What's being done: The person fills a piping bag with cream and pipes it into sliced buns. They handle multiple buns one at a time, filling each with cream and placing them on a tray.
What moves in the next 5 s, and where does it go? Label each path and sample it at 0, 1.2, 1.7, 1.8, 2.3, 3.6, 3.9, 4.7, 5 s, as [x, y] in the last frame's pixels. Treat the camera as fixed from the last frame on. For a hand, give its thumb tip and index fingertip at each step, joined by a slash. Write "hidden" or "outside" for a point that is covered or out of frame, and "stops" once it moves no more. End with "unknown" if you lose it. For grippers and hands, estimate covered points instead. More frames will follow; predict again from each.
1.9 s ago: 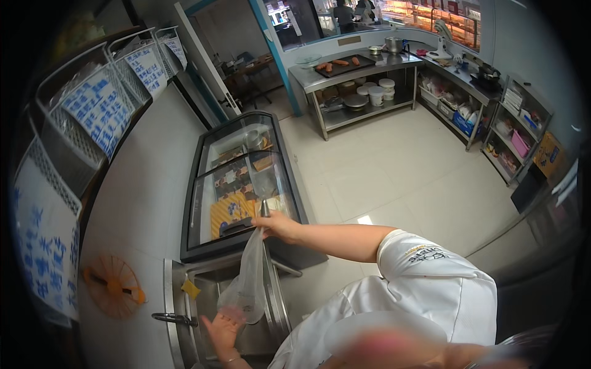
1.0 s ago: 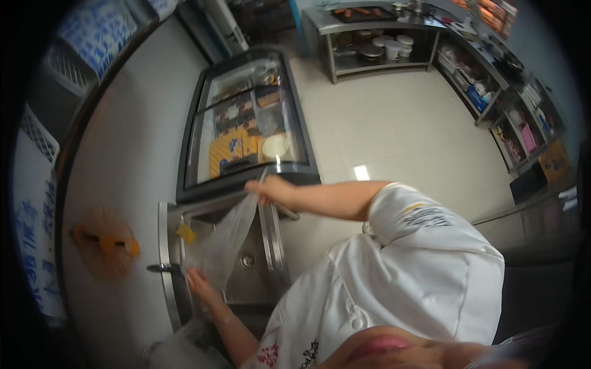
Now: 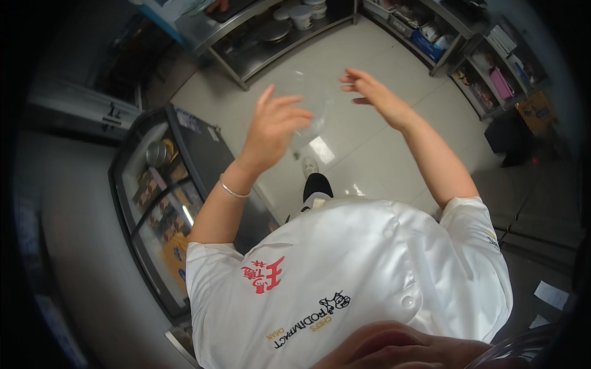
clear plastic piping bag: [314, 103] outside outside outside outside outside outside outside outside
left hand: [293, 125]/[301, 125] outside outside outside outside outside outside outside outside
right hand: [354, 90]/[353, 74] outside outside outside outside outside outside outside outside

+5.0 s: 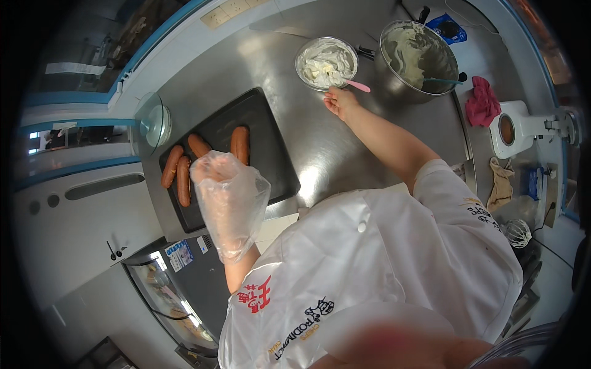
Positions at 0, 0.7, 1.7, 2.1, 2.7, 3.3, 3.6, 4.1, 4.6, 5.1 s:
clear plastic piping bag: [229, 201] [292, 181] [310, 179] [314, 180] [315, 181] [315, 183] [315, 184] [316, 182] [320, 182] [316, 184]
small metal bowl of cream: [326, 64] [333, 118] [340, 129] [342, 127] [343, 129] [339, 130] [339, 130] [341, 130] [346, 130] [346, 134]
pink spatula: [356, 85] [353, 141] [352, 133] [357, 122] [355, 134] [353, 140] [350, 114] [364, 113] [358, 127] [366, 139]
left hand: [233, 161]/[221, 161] [310, 163]/[310, 157] [323, 156]/[326, 153] [325, 157]/[327, 151] [324, 160]/[326, 154] [326, 161]/[326, 154] [326, 162]/[327, 153] [324, 159]/[324, 153] [330, 161]/[331, 153] [333, 162]/[339, 154]
right hand: [328, 86]/[328, 91] [358, 150]/[358, 150] [372, 128]/[352, 129] [370, 122]/[360, 120] [376, 128]/[361, 126] [362, 138]/[357, 141] [365, 116]/[356, 114] [378, 115]/[374, 113] [365, 133]/[366, 140] [387, 140]/[371, 138]

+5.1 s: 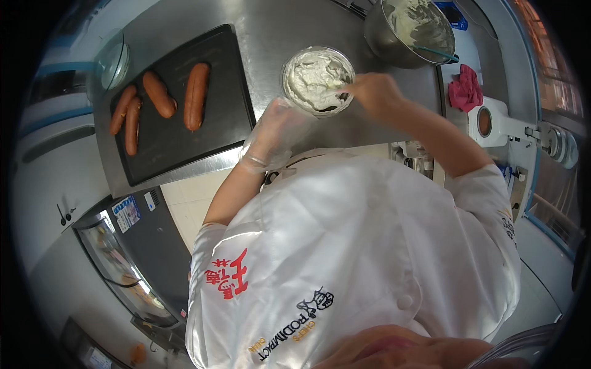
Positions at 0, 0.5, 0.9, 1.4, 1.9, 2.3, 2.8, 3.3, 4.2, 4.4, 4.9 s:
clear plastic piping bag: [277, 134] [278, 135] [280, 137] [273, 136] [261, 143] [213, 106] [151, 89] [144, 78] [205, 136] [233, 136] [231, 144]
pink spatula: [340, 89] [351, 77] [345, 87] [342, 95] [345, 100] [373, 108] stops
left hand: [300, 110]/[307, 102] [299, 111]/[301, 103] [302, 114]/[305, 103] [297, 114]/[298, 106] [289, 128]/[283, 115] [247, 70]/[216, 40] [200, 43]/[129, 18] [201, 19]/[133, 6] [242, 114]/[188, 74] [269, 103]/[222, 71] [276, 120]/[231, 95]
right hand: [362, 95]/[345, 91] [378, 84]/[372, 80] [349, 82]/[347, 92] [366, 99]/[350, 93] [362, 112]/[361, 105] [250, 174]/[218, 158] [177, 168]/[172, 164] [172, 158]/[160, 150] [266, 125]/[250, 117] [272, 146]/[257, 124] [329, 136]/[323, 116]

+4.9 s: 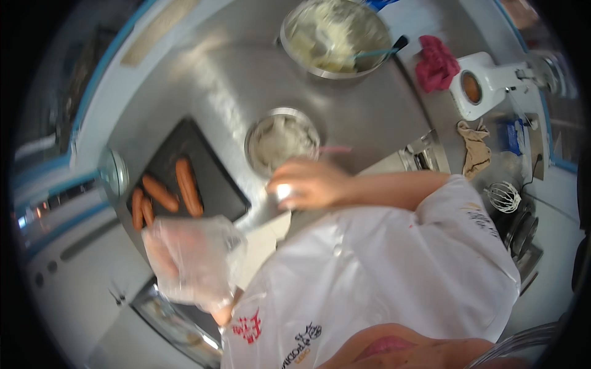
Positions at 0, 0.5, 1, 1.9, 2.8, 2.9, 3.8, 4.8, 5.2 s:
clear plastic piping bag: [194, 258] [248, 221] [238, 215] [217, 217] [191, 229] [198, 228] [253, 200] [194, 221] [188, 237]
pink spatula: [332, 149] [315, 141] [303, 143] [257, 173] [233, 208] [240, 209] [297, 153] [242, 194] [227, 190]
left hand: [216, 233]/[185, 219] [267, 205]/[266, 199] [261, 204]/[270, 187] [245, 192]/[191, 164] [216, 208]/[188, 180] [189, 227]/[187, 181] [255, 178]/[266, 171] [210, 197]/[166, 171] [215, 212]/[187, 188]
right hand: [287, 205]/[274, 191] [339, 141]/[338, 139] [306, 144]/[316, 147] [288, 190]/[274, 178] [286, 209]/[253, 206] [293, 206]/[261, 202] [306, 152]/[310, 159] [322, 209]/[282, 201] [284, 197]/[250, 193]

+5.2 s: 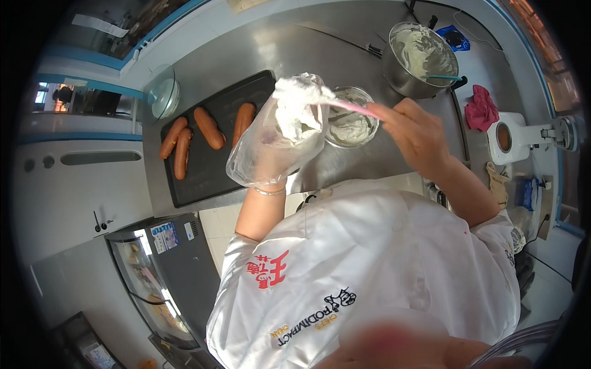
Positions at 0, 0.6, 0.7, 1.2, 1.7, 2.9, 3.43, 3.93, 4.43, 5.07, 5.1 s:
clear plastic piping bag: [280, 134] [285, 137] [289, 137] [287, 155] [307, 161] [280, 138] [272, 116] [292, 92] [315, 79] [327, 66] [334, 66]
pink spatula: [344, 104] [354, 105] [334, 120] [380, 102] [364, 129] [364, 116] [371, 117] stops
left hand: [326, 116]/[310, 87] [244, 120]/[289, 94] [243, 118]/[294, 93] [269, 138]/[297, 133] [304, 142]/[323, 141] [248, 126]/[279, 107] [234, 116]/[260, 91] [309, 81]/[302, 49] [308, 89]/[313, 44] [333, 74]/[336, 52] [339, 79]/[341, 51]
right hand: [391, 123]/[373, 106] [417, 114]/[401, 103] [393, 118]/[380, 115] [410, 109]/[405, 106] [374, 131]/[373, 133] [404, 132]/[393, 116] [380, 122]/[374, 115] [347, 66]/[331, 70] [355, 43]/[347, 46] [347, 62]/[342, 37] [355, 55]/[349, 36]

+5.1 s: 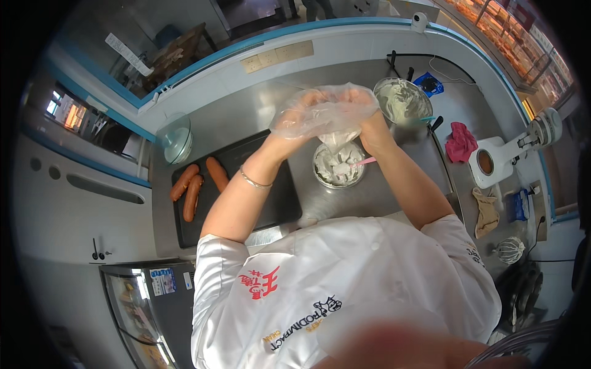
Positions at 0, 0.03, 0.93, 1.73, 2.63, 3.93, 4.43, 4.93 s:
clear plastic piping bag: [329, 115] [334, 115] [372, 135] [367, 136] [376, 143] [317, 172] [262, 161] [263, 164]
black baking tray: [226, 189] [226, 189] [226, 189] [226, 189] [240, 191] [210, 193] stops
large long sliced bun: [253, 173] [253, 173] [253, 173] [253, 173] [253, 173] [264, 178] [241, 162] [238, 168]
left hand: [333, 120]/[335, 104] [337, 124]/[338, 104] [378, 140]/[383, 123] [437, 186]/[437, 169] [262, 234]/[262, 229] [268, 180]/[253, 175] [246, 165]/[239, 144] [241, 166]/[237, 141]
right hand: [342, 112]/[338, 93] [348, 106]/[343, 93] [343, 154]/[337, 136] [386, 118]/[370, 120] [359, 117]/[360, 134] [317, 142]/[312, 153] [241, 159]/[249, 141] [239, 163]/[248, 142]

